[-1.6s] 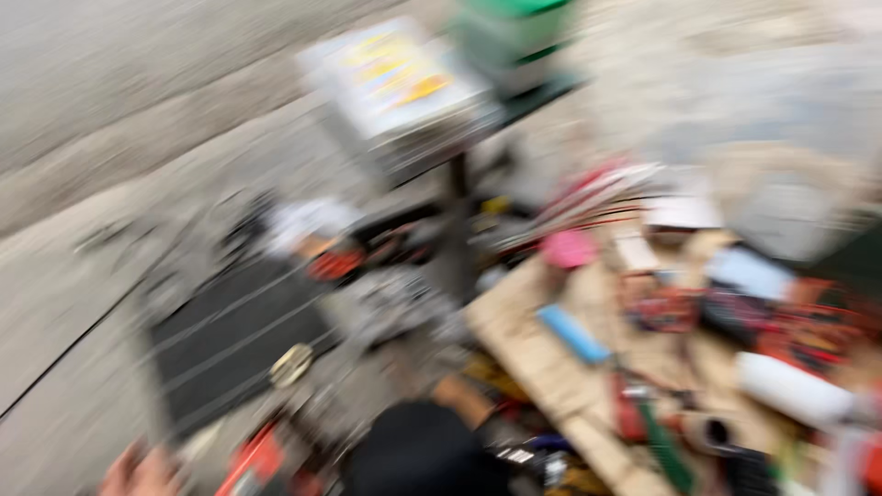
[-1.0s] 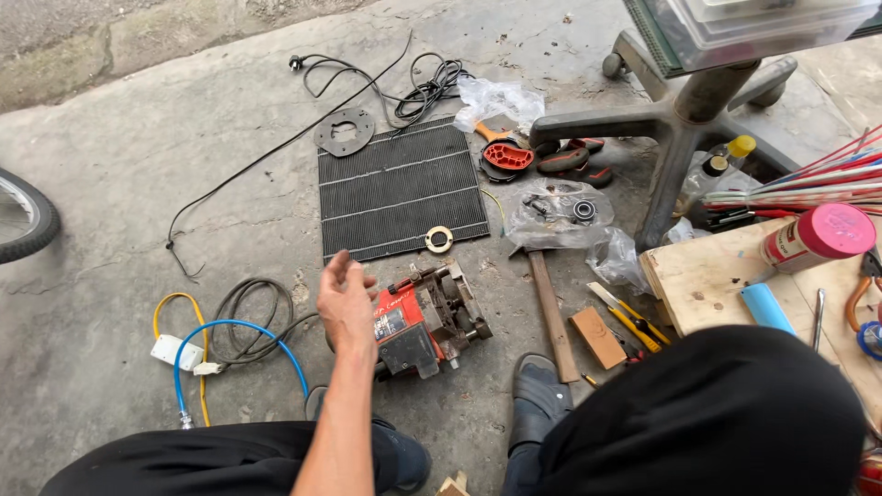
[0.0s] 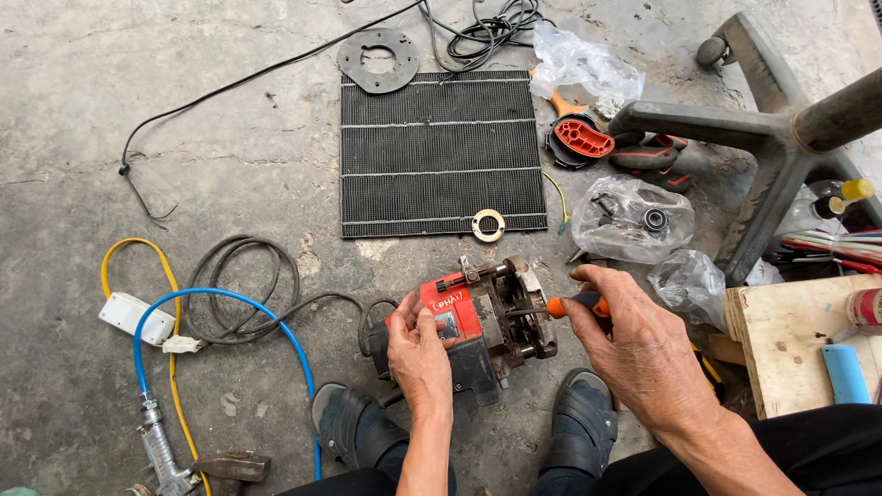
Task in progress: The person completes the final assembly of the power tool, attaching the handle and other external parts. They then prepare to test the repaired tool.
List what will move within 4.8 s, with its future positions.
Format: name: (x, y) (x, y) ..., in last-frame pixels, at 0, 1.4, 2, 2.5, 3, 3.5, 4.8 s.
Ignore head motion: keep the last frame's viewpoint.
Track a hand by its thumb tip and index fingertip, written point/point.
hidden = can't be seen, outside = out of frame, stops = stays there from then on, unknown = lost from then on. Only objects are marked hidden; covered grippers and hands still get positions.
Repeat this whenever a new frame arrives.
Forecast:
red and black plunge router: (463, 328) (465, 333) (450, 336) (454, 344) (461, 342) (461, 349) (452, 340)
orange and dark blue screwdriver: (571, 307) (546, 326) (529, 315) stops
left hand: (422, 318)/(414, 300) (576, 332)/(554, 282) (472, 312)/(450, 283) stops
right hand: (569, 316)/(578, 281) (801, 280)/(771, 277) (534, 309)/(527, 322) (530, 311)/(522, 322) (521, 302)/(509, 324) (545, 327)/(538, 327) (529, 319)/(518, 299)

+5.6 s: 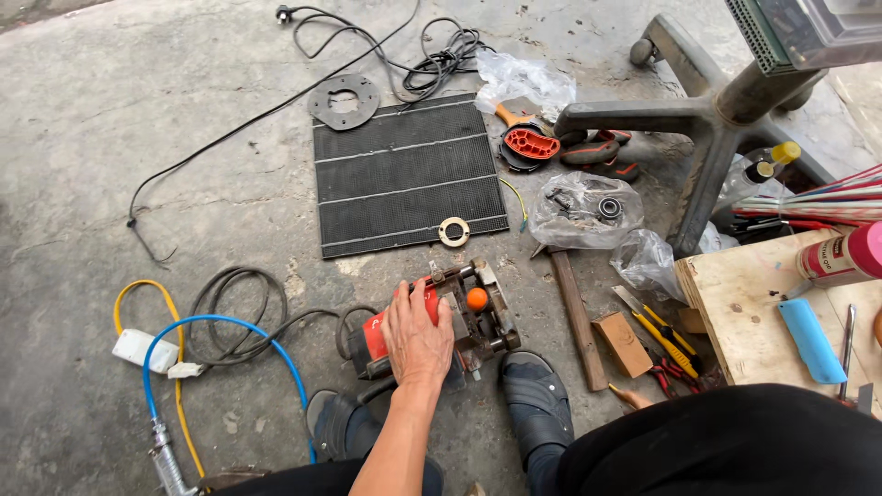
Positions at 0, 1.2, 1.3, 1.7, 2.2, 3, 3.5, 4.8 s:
red and black plunge router: (431, 325) (460, 311) (461, 315) (465, 333) (430, 325) (426, 332) stops
orange and dark blue screwdriver: (475, 300) (452, 304) (459, 304) (497, 307) (478, 303) (459, 303) (463, 297) (468, 296)
right hand: (609, 457)/(599, 417) outside/(677, 485) (686, 492)/(687, 480) (620, 457)/(615, 424) (586, 358)/(577, 335) (481, 310)/(464, 282) (471, 315)/(457, 289) (472, 317)/(458, 287)

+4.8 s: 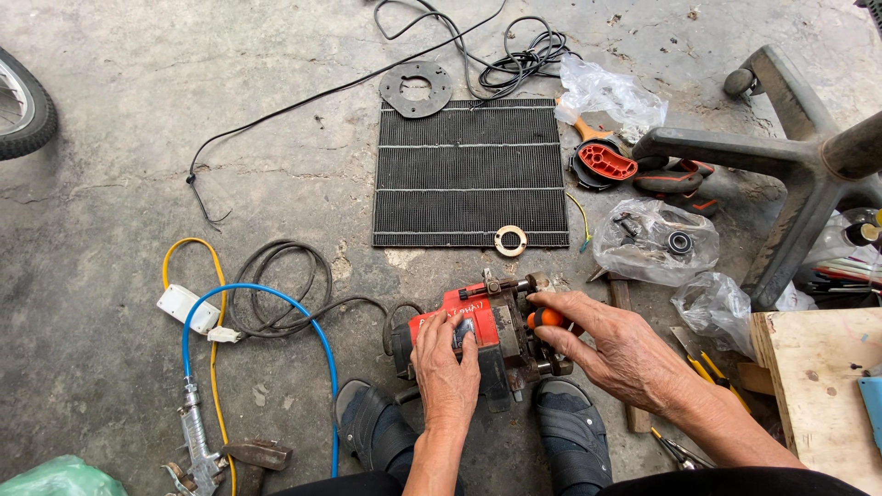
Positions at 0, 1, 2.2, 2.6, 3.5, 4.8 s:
left hand: (468, 343)/(460, 322) (458, 305)/(448, 309) (452, 305)/(454, 307) (440, 308)/(457, 304) (458, 304)/(457, 302) (436, 311)/(449, 317)
right hand: (546, 342)/(533, 306) (573, 339)/(570, 313) (556, 326)/(538, 314) (558, 326)/(537, 318) (554, 329)/(541, 312) (551, 323)/(533, 332)

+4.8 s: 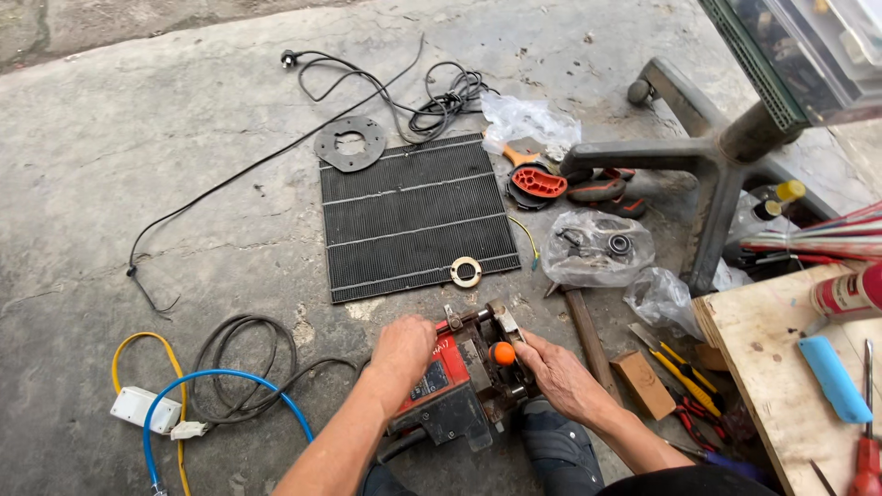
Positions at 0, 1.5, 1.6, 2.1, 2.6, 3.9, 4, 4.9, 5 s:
left hand: (410, 355)/(424, 359) (419, 343)/(419, 345) (403, 348)/(416, 353) (427, 358)/(414, 349) (425, 352)/(406, 352) (412, 349)/(416, 356) (417, 347)/(416, 355) stops
right hand: (519, 347)/(505, 359) (518, 347)/(505, 333) (523, 350)/(522, 327) (529, 370)/(529, 352) stops

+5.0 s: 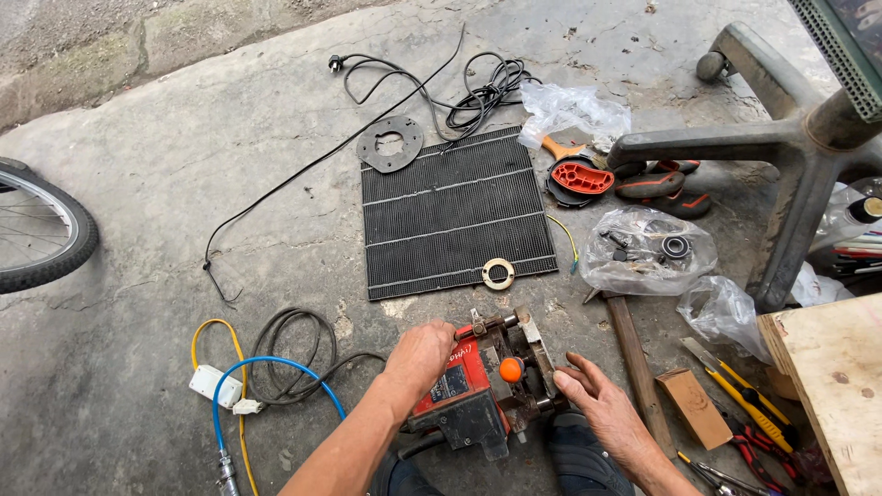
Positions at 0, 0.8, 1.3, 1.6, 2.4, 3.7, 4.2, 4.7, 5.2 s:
red and black plunge router: (477, 383) (480, 380) (480, 380) (481, 380) (470, 380) (471, 403) (478, 378) (491, 358) (483, 371)
orange and dark blue screwdriver: (511, 369) (511, 369) (511, 369) (511, 369) (511, 369) (511, 369) (523, 301) outside outside
left hand: (450, 349)/(448, 353) (450, 351)/(457, 350) (440, 345)/(457, 342) (451, 354)/(462, 340) (401, 334)/(406, 328) (424, 439)/(431, 431) (467, 414)/(457, 400) (506, 389)/(492, 376) unknown
right hand: (562, 382)/(566, 361) (561, 384)/(556, 370) (556, 380)/(545, 375) (560, 381)/(545, 374) (564, 378)/(550, 377) (703, 307)/(681, 256) (492, 339)/(537, 361) outside outside

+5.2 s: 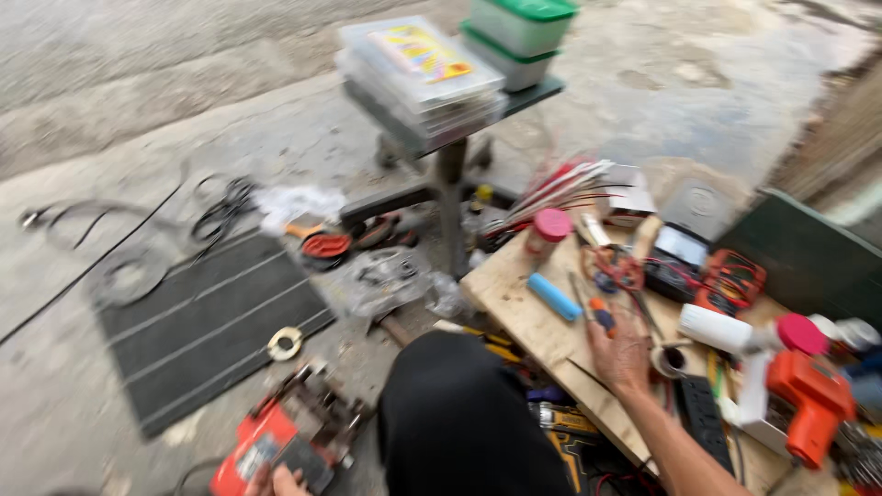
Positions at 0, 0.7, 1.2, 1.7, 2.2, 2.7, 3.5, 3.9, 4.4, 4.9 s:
red and black plunge router: (272, 433) (252, 458) (263, 452) (222, 461) (230, 454) (242, 439) (229, 463) (237, 468) outside (238, 483)
right hand: (592, 325)/(611, 308) (278, 366)/(302, 344) (301, 364)/(320, 368) (334, 394)/(323, 411) (244, 385)/(245, 419) (245, 404)/(271, 425) (271, 397)/(284, 415) (265, 397)/(291, 416) (103, 399)/(97, 374) (214, 451)/(203, 427)

